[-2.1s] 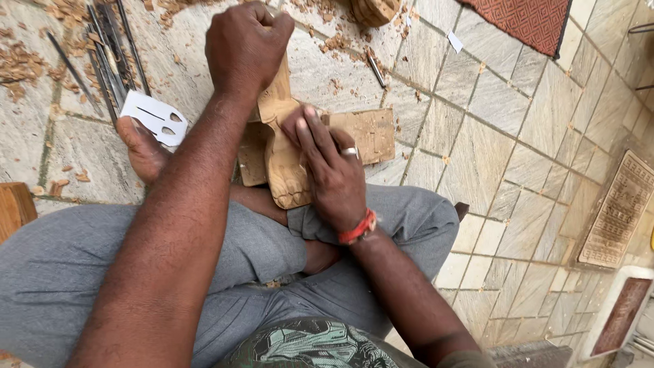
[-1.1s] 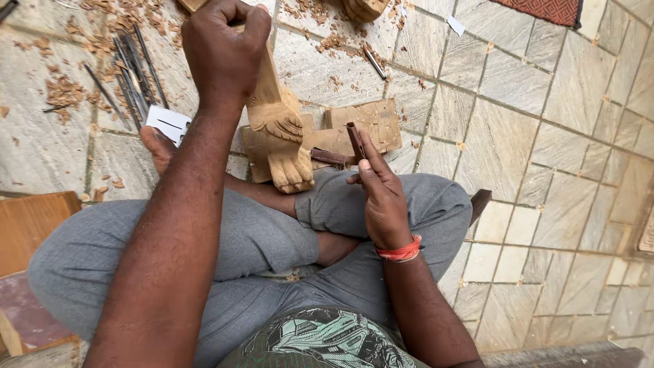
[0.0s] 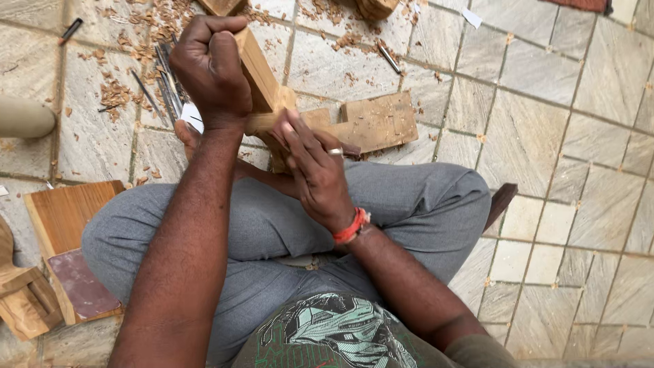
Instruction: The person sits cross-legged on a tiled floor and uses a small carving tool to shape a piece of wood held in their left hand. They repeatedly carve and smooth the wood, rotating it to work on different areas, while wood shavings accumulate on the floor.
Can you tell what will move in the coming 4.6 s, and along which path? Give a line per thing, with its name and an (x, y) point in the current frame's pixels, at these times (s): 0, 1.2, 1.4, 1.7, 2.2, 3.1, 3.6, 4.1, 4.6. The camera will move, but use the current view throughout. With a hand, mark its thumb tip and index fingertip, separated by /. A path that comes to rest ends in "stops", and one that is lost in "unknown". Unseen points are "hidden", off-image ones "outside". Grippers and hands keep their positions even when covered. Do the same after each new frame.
carved wooden lion leg: (268, 100) (279, 187) (279, 192) (280, 191) (274, 183) (275, 164) (281, 172) (280, 159) (277, 164)
folded dark red sandpaper piece: (280, 129) (303, 189) (301, 182) (300, 177) (326, 169) (281, 147) (283, 149) (293, 154) (272, 131)
left hand: (217, 36)/(238, 30) (282, 224)/(266, 209) (284, 229)/(272, 211) (287, 230)/(274, 211) (278, 214)/(258, 174) (262, 169)/(263, 162) (266, 170)/(271, 160) (259, 168)/(266, 163) (259, 164)/(264, 160)
right hand: (290, 158)/(283, 128) (314, 216)/(302, 183) (314, 209)/(303, 178) (311, 200)/(296, 175) (345, 167)/(334, 143) (287, 159)/(288, 140) (284, 158)/(286, 136) (296, 161)/(294, 141) (277, 138)/(276, 118)

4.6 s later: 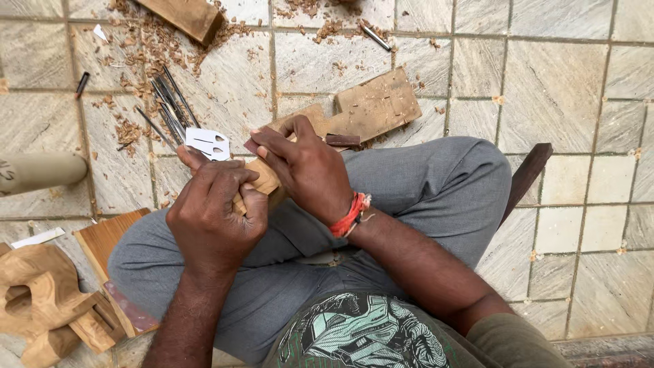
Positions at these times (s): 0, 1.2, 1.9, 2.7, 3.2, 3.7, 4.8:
carved wooden lion leg: (262, 178) (276, 177) (270, 155) (266, 165) (268, 169) (263, 164) (262, 173)
folded dark red sandpaper piece: (253, 146) (256, 132) (286, 161) (265, 131) (274, 152) (278, 154) (262, 142)
left hand: (244, 181)/(248, 176) (248, 186)/(250, 177) (249, 166)/(258, 162) (233, 169)/(247, 164) (226, 168)/(242, 159) (222, 174)/(237, 163) (233, 177)/(248, 167)
right hand: (259, 152)/(257, 133) (261, 126)/(261, 111) (288, 167)/(285, 145) (277, 143)/(271, 121) (284, 152)/(277, 133) (289, 158)/(280, 139) (268, 157)/(267, 139)

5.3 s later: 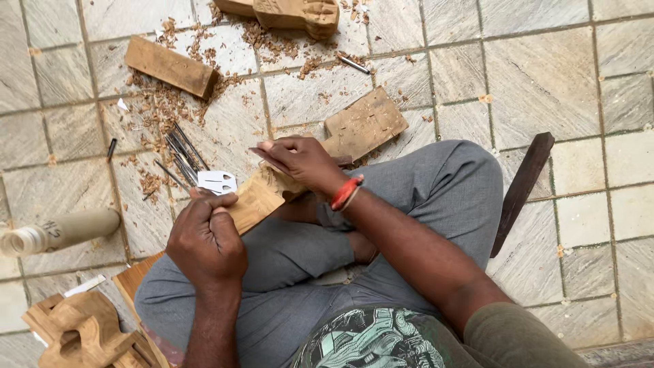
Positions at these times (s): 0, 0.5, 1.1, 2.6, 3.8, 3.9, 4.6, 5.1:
carved wooden lion leg: (257, 196) (251, 188) (233, 178) (305, 146) (307, 145) (303, 140) (302, 138) (308, 143)
folded dark red sandpaper piece: (262, 154) (264, 176) (325, 140) (313, 133) (319, 137) (316, 142) (298, 131) (310, 140)
left hand: (214, 207)/(229, 197) (213, 197)/(227, 185) (180, 157)/(188, 160) (332, 181)/(286, 160) (337, 178)/(289, 160) (330, 174)/(288, 159) (323, 170)/(292, 156) (337, 177)/(291, 159)
right hand: (260, 144)/(264, 154) (265, 177)/(260, 156) (328, 136)/(325, 127) (312, 132)/(317, 122) (313, 134)/(320, 124) (315, 144)/(322, 130) (296, 135)/(299, 116) (305, 141)/(304, 120)

